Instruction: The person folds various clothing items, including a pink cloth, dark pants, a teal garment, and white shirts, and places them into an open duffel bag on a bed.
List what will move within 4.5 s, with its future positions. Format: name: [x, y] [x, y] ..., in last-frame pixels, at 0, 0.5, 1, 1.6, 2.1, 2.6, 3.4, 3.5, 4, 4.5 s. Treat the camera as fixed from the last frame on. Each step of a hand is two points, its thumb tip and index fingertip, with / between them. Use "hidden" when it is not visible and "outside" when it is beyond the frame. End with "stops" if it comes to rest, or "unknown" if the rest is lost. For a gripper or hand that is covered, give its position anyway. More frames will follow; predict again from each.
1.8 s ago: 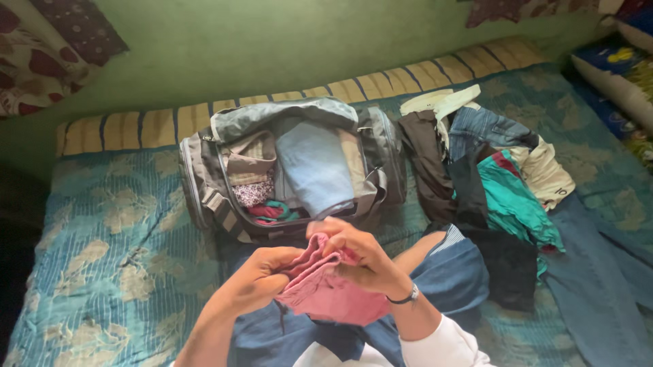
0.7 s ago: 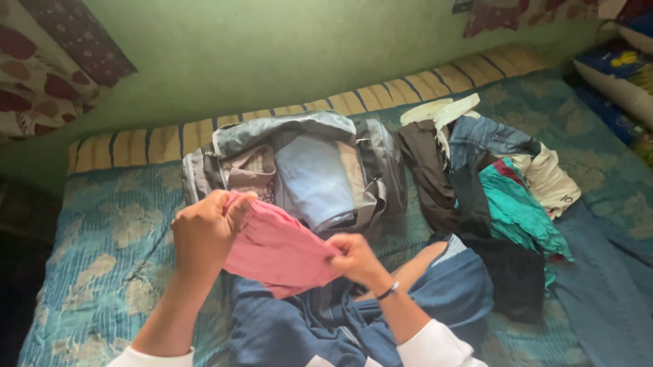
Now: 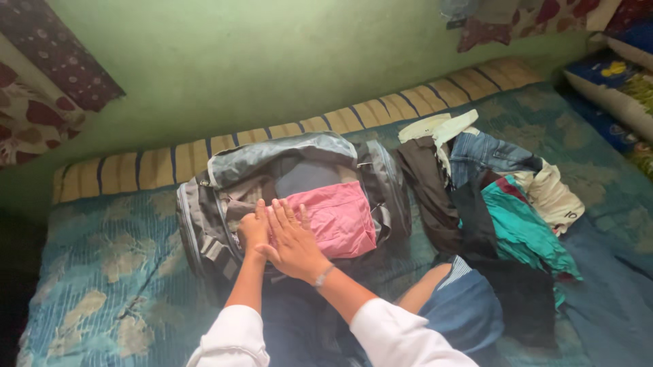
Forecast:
pink cloth: [326, 219] [312, 227] [339, 203] [305, 209] [296, 223] [291, 221] [298, 221] [297, 221] [316, 208] [322, 203]
left hand: [261, 202]/[262, 220] [261, 205]/[259, 226] [316, 183]/[316, 161] [256, 226]/[267, 217] [249, 271]/[258, 260] [247, 266]/[256, 256] [266, 259]/[248, 257] [266, 258]/[259, 256] [323, 231]/[310, 208] [335, 227]/[328, 198]
right hand: [265, 247]/[277, 207] [342, 233]/[353, 202] [396, 235]/[401, 212] [373, 261]/[375, 256] [280, 241]/[284, 204] [312, 217]/[330, 189] [279, 249]/[283, 217] [284, 247]/[285, 216] [346, 214]/[312, 204] [313, 221]/[317, 197]

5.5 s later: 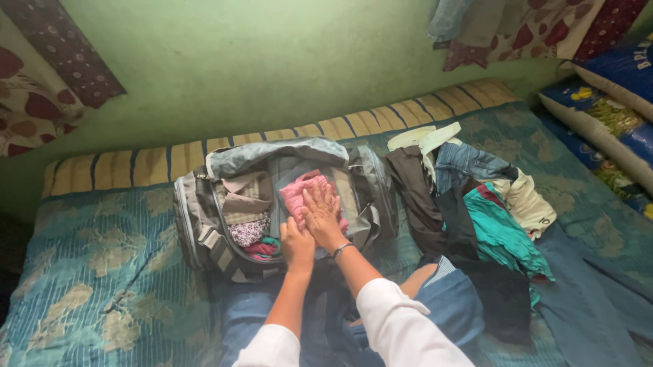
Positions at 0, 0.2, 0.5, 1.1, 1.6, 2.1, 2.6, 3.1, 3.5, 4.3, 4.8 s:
pink cloth: [309, 201] [312, 207] [361, 235] [402, 282] [402, 261] [324, 265] [306, 258] [322, 255] stops
dark gray pants with white print: [486, 271] [486, 271] [486, 271] [486, 271] [486, 271] [486, 271] [486, 271] [486, 271] [488, 274] [359, 203] [325, 233]
left hand: [306, 218]/[293, 212] [313, 222]/[301, 220] [348, 243]/[348, 238] [337, 275]/[324, 256] [332, 257]/[325, 250] [330, 276]/[328, 265] [322, 295]/[325, 279] [319, 284]/[321, 278] [323, 286]/[324, 282] [275, 277]/[293, 255] [276, 266]/[274, 248]
right hand: [302, 209]/[303, 187] [302, 202]/[302, 182] [371, 240]/[380, 208] [410, 293]/[410, 280] [394, 281]/[413, 259] [334, 270]/[329, 263] [305, 250]/[305, 241] [354, 286]/[352, 262] [487, 291]/[522, 309] [320, 278]/[319, 250] [336, 271]/[341, 255]

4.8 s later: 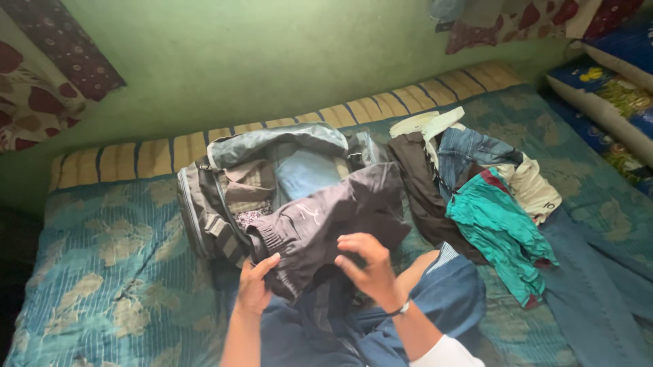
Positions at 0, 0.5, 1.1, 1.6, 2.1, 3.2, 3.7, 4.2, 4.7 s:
dark gray pants with white print: [326, 224] [321, 271] [305, 137] [306, 194] [299, 192] [302, 186] [296, 183] [295, 180] [302, 181]
left hand: [277, 257]/[275, 240] [268, 262]/[277, 246] [183, 93]/[195, 68] [275, 267]/[283, 253] [273, 263]/[272, 257] [307, 217]/[302, 229] [297, 223]/[292, 223] [304, 245]/[298, 232] [306, 240]/[307, 239]
right hand: [336, 261]/[341, 245] [335, 248]/[334, 229] [383, 74]/[408, 48] [363, 253]/[350, 241] [320, 253]/[321, 246] [311, 244]/[314, 240] [322, 251]/[321, 247] [323, 252]/[327, 238] [329, 249]/[324, 242]

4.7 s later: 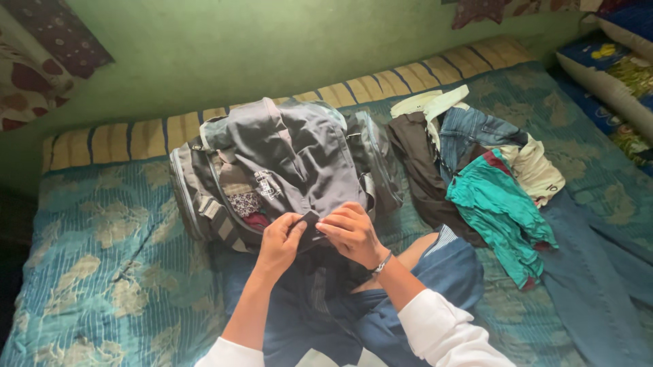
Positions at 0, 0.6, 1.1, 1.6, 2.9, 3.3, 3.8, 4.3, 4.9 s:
dark gray pants with white print: [296, 163] [290, 164] [293, 164] [290, 174] [289, 181] [287, 181] [284, 181] [327, 187] [327, 276]
left hand: [302, 223]/[304, 221] [307, 225]/[306, 224] [309, 230]/[312, 222] [297, 246]/[272, 229] [272, 248]/[275, 236] [297, 267]/[292, 252] [299, 250]/[292, 244] [303, 282]/[274, 223] [325, 283]/[313, 229]
right hand: [325, 232]/[320, 225] [320, 233]/[315, 227] [316, 228]/[321, 211] [318, 230]/[317, 224] [316, 244]/[310, 241] [306, 257]/[301, 249] [317, 248]/[309, 241] [384, 207]/[364, 201] [398, 254]/[400, 189]

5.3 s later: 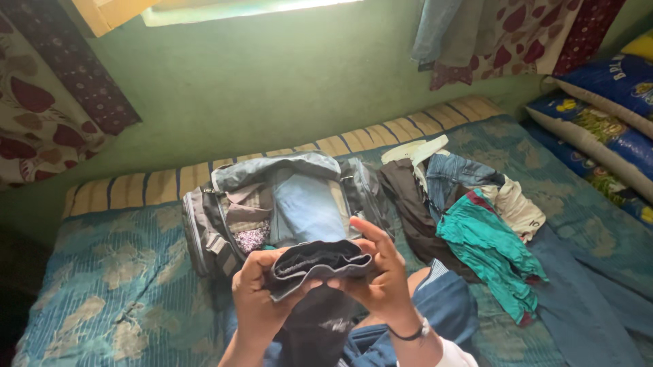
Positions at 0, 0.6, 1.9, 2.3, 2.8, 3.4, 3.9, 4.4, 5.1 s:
dark gray pants with white print: [318, 291] [321, 295] [333, 303] [309, 295] [282, 271] [280, 249] [283, 218] [285, 225] [280, 231]
left hand: [317, 281]/[290, 256] [316, 296]/[289, 256] [338, 330]/[284, 255] [303, 294]/[274, 261] [291, 257]/[264, 216] [286, 223]/[253, 186] [214, 166]/[200, 157] [230, 214]/[209, 231] [228, 222]/[223, 223]
right hand: [328, 285]/[350, 222] [335, 302]/[345, 272] [324, 284]/[328, 258] [318, 317]/[321, 242] [297, 310]/[317, 266] [320, 299]/[319, 290] [383, 249]/[388, 234] [353, 213]/[356, 207] [324, 231]/[341, 204]

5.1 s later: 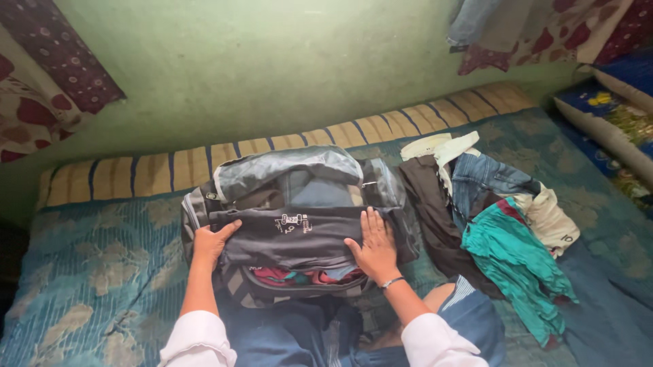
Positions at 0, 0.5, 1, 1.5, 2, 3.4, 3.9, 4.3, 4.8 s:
dark gray pants with white print: [296, 236] [300, 235] [301, 239] [313, 234] [308, 235] [300, 240] [287, 246] [278, 242] [275, 245]
left hand: [239, 223]/[232, 222] [230, 221]/[232, 222] [217, 254]/[224, 228] [220, 258]/[228, 253] [266, 245]/[253, 222] [357, 267]/[342, 235] [297, 242]/[313, 225] [312, 253]/[293, 226] [308, 255]/[285, 236]
right hand: [346, 240]/[366, 210] [376, 237]/[378, 214] [383, 232]/[383, 218] [402, 237]/[394, 228] [294, 258]/[300, 220] [383, 225]/[385, 228] [354, 247]/[363, 221] [323, 258]/[328, 219] [306, 265]/[325, 218]

